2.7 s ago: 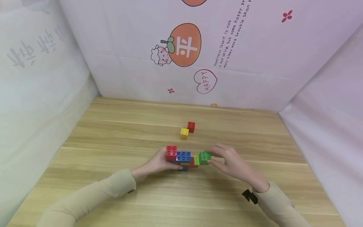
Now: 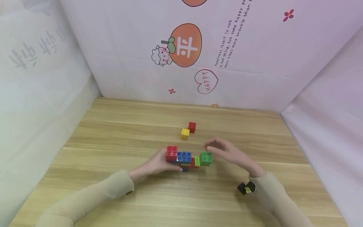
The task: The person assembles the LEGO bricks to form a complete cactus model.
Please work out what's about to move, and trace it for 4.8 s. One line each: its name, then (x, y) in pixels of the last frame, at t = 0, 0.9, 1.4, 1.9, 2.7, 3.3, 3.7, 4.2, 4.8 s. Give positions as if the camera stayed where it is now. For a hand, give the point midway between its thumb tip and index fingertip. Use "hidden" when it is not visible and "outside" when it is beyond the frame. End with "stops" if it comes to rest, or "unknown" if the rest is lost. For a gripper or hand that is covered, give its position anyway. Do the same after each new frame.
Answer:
red square LEGO brick: (192, 127) (192, 127) (192, 127) (191, 127) (197, 128) (196, 134) (194, 139) (191, 146) (188, 151)
right hand: (210, 146) (203, 132) (200, 128) (197, 126) (203, 126) (202, 134) (201, 139) (198, 147) (195, 151)

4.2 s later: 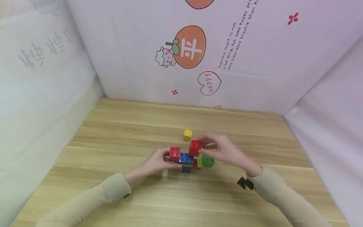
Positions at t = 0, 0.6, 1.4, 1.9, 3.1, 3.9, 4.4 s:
red square LEGO brick: (195, 148) (192, 152) stops
right hand: (201, 148) (198, 152) (195, 154) (195, 156) (195, 157) (196, 152) (198, 141)

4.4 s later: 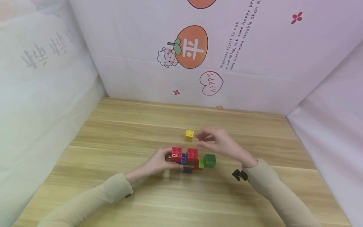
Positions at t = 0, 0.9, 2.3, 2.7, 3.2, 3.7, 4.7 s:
yellow square LEGO brick: (189, 135) (189, 135) (189, 135) (191, 135) (192, 135) (194, 139) (196, 149)
right hand: (200, 142) (198, 133) (195, 135) (197, 134) (198, 135) (200, 139) (202, 148)

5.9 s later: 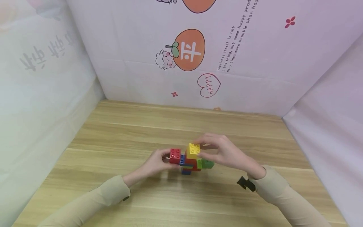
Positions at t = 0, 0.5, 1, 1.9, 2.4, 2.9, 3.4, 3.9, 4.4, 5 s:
right hand: (198, 151) (198, 151) (198, 150) (198, 151) (198, 151) (197, 152) (198, 152) (198, 151) (201, 151) (211, 158)

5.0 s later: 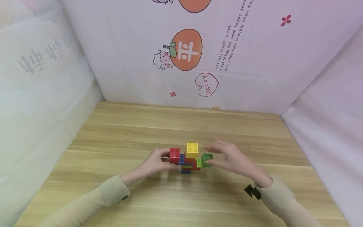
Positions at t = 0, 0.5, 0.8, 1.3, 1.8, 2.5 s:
multicolored LEGO cactus model: (188, 163) (188, 163) (188, 162) (188, 161) (188, 158) (187, 150)
red square LEGO brick: (191, 160) (190, 160) (191, 159) (190, 157) (189, 150) (187, 138)
yellow square LEGO brick: (192, 149) (192, 149) (192, 149) (192, 146) (191, 138) (188, 127)
left hand: (182, 161) (179, 160) (178, 158) (178, 155) (178, 149) (177, 138)
right hand: (209, 156) (212, 160) (212, 160) (213, 158) (212, 153) (209, 142)

